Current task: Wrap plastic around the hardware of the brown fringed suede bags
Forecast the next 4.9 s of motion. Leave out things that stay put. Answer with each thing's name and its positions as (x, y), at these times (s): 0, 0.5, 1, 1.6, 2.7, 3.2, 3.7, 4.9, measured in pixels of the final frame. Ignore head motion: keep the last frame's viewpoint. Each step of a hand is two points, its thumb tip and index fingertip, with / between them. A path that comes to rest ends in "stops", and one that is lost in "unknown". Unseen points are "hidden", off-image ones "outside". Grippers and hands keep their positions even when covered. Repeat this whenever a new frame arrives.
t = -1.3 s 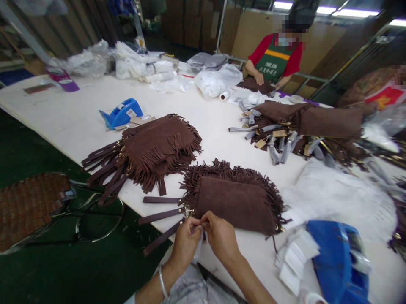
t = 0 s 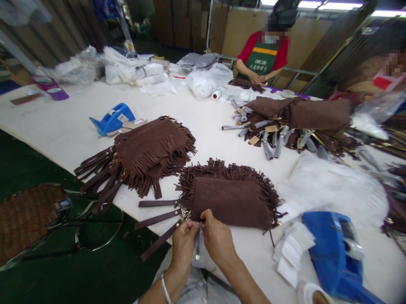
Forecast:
zipper pull in short plastic sleeve: (198, 242) (199, 243) (201, 245) (203, 239) (205, 246) (208, 250) (205, 249) (210, 253)
left hand: (200, 223)/(200, 226) (200, 226)/(199, 227) (201, 226)/(199, 228) (200, 229)/(199, 230) (202, 233)/(203, 237) unknown
right hand: (208, 226)/(203, 219) (209, 227)/(205, 222) (214, 233)/(212, 230) (204, 242)/(202, 228) (210, 240)/(204, 233) (212, 241)/(206, 234) (207, 245)/(203, 236) (210, 243)/(209, 240)

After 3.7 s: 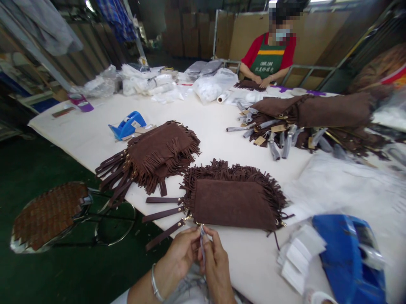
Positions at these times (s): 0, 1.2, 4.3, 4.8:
long clear plastic sleeve: hidden hidden (298, 211) (303, 218)
right hand: (205, 238)/(202, 231) (208, 237)/(208, 236) (314, 221)/(308, 218) (325, 224)/(319, 228)

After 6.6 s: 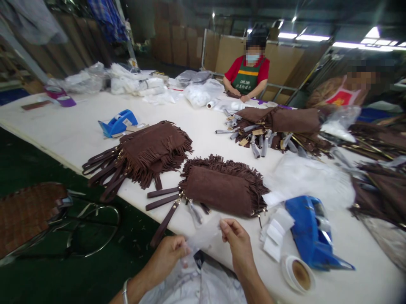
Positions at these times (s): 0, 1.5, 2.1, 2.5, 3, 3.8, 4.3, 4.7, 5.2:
long clear plastic sleeve: (203, 236) (141, 259) (137, 266) (143, 252) (134, 261) (127, 264) (138, 255) (150, 242) (141, 243)
brown bag wrist strap with gold clasp: (164, 225) (164, 225) (164, 225) (164, 225) (166, 220) (164, 222) (165, 221) (167, 216) (162, 220)
left hand: (192, 248)/(184, 258) (109, 283)/(113, 285) (104, 288)/(111, 302) (142, 256)/(143, 254) (132, 257)/(136, 261) (136, 252)/(140, 256) (140, 246)/(146, 246) (153, 237)/(157, 234) (150, 230)/(150, 235)
right hand: (224, 221)/(222, 227) (170, 231)/(173, 228) (167, 234)/(173, 244) (147, 245)/(152, 252) (154, 230)/(157, 239) (151, 230)/(157, 238) (157, 226)/(160, 236) (158, 227)/(162, 235) (174, 199)/(174, 206)

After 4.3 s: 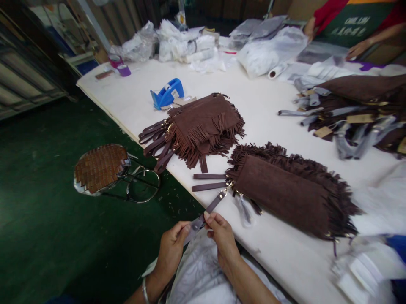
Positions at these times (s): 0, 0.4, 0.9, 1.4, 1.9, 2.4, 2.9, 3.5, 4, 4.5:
long clear plastic sleeve: (188, 236) (199, 227) (192, 226) (211, 215) (216, 208) (215, 217) (215, 218) (217, 217) (223, 201) (217, 219)
brown bag wrist strap with gold clasp: (211, 208) (214, 204) (210, 205) (216, 208) (218, 205) (218, 213) (217, 215) (219, 216) (224, 200) (218, 217)
left hand: (190, 227)/(194, 227) (204, 225)/(205, 221) (201, 216)/(198, 220) (218, 205)/(217, 209) (219, 210)/(219, 197) (226, 202)/(221, 195) (229, 195)/(229, 197) (226, 195)/(228, 205) (228, 198)/(228, 199) (232, 196)/(230, 199)
right hand: (207, 214)/(209, 224) (207, 215)/(210, 223) (228, 192)/(224, 197) (228, 196)/(227, 200) (231, 196)/(229, 203) (232, 197)/(229, 203) (235, 207)/(232, 201) (234, 199)/(230, 202) (235, 199)/(231, 202) (234, 195)/(233, 196)

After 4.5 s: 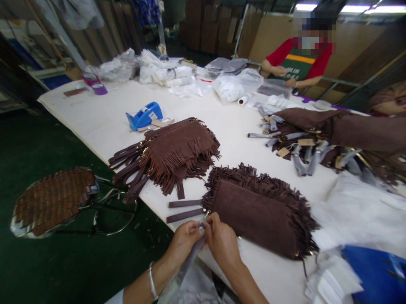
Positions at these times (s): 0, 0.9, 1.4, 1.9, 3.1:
long clear plastic sleeve: (190, 258) (195, 227) (200, 219) (205, 218) (192, 254)
brown bag wrist strap with gold clasp: (192, 255) (195, 225) (200, 219) (205, 218) (194, 251)
left hand: (206, 229)/(205, 230) (200, 228)/(201, 227) (202, 221)/(204, 217) unknown
right hand: (210, 225)/(209, 225) (212, 213)/(208, 211) (212, 213)/(210, 217) (218, 217)/(212, 210) (217, 218)/(213, 212)

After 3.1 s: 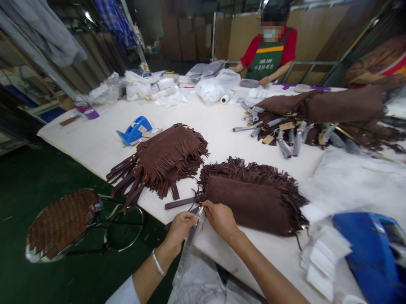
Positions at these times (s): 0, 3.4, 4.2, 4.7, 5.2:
long clear plastic sleeve: (188, 245) (198, 257) (185, 262) (187, 262) (188, 256)
brown bag wrist strap with gold clasp: (190, 241) (198, 257) (185, 262) (186, 260) (189, 251)
left hand: (199, 219)/(197, 220) (206, 228)/(203, 229) (199, 228)/(198, 226) (198, 231)/(200, 227) (198, 225)/(199, 229)
right hand: (208, 209)/(205, 205) outside/(362, 298) (202, 226)/(195, 227) (202, 227)/(194, 228) (203, 229)/(196, 228)

